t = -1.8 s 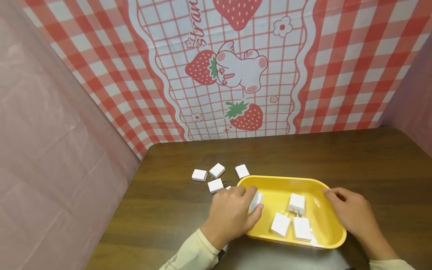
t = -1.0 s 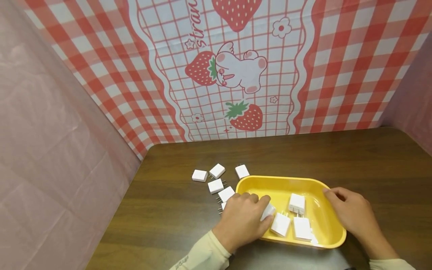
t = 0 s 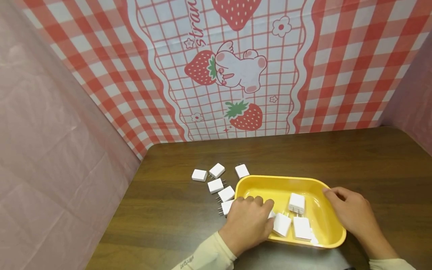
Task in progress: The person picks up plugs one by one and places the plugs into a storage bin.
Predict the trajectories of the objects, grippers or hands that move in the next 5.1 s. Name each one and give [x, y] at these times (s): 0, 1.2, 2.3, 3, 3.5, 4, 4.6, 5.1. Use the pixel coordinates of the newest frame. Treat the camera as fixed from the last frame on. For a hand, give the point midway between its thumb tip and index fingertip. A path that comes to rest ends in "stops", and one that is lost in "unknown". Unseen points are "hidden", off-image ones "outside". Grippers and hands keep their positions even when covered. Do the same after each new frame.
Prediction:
left hand: [271, 213] [220, 179] [207, 173] [207, 176] [206, 175] [205, 176] [204, 175] [208, 170]

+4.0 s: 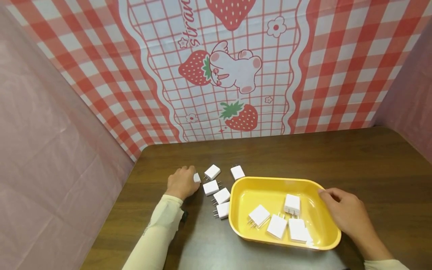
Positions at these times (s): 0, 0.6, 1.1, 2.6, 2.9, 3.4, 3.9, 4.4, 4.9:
white plug: [196, 178] [195, 177] [198, 172] [229, 181] [240, 185] [257, 196] [263, 203] [274, 202] [279, 203]
left hand: [200, 177] [200, 177] [203, 172] [234, 180] [244, 185] [260, 197] [263, 204] [270, 200] [281, 197]

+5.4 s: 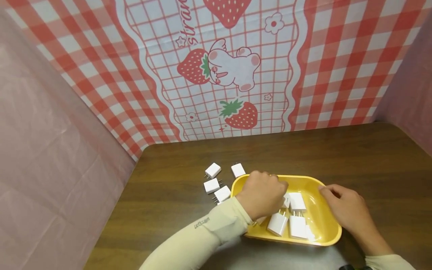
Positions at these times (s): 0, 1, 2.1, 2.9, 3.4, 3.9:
left hand: [282, 193] [265, 184] [220, 173] [214, 180] [216, 183] [215, 187]

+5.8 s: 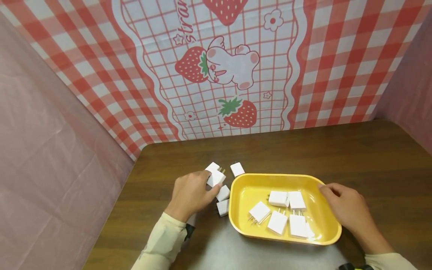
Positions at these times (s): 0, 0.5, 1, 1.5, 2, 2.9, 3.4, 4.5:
white plug: [216, 178] [225, 182] [238, 184] [252, 194] [261, 204] [261, 212] [261, 214] [256, 227]
left hand: [218, 183] [228, 187] [240, 186] [251, 199] [260, 207] [261, 212] [262, 214] [259, 211]

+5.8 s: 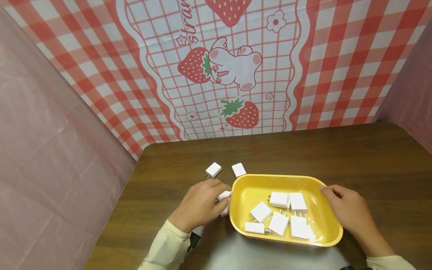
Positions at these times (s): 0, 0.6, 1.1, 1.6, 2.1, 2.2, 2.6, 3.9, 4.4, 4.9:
white plug: [225, 211] [225, 211] [225, 211] [224, 208] [224, 209] [224, 209] [224, 211] [219, 209] [219, 207] [219, 202]
left hand: [235, 194] [228, 197] [226, 204] [227, 208] [228, 211] [228, 211] [229, 213] [223, 209] [222, 207] [223, 202]

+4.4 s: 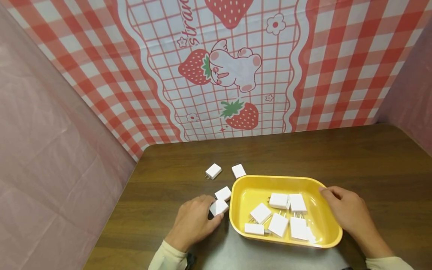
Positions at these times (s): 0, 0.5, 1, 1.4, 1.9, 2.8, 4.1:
white plug: [219, 208] [219, 202] [222, 196] [229, 192] [244, 195] [266, 199] [285, 199]
left hand: [222, 208] [223, 203] [226, 197] [233, 194] [247, 197] [265, 203] [281, 200]

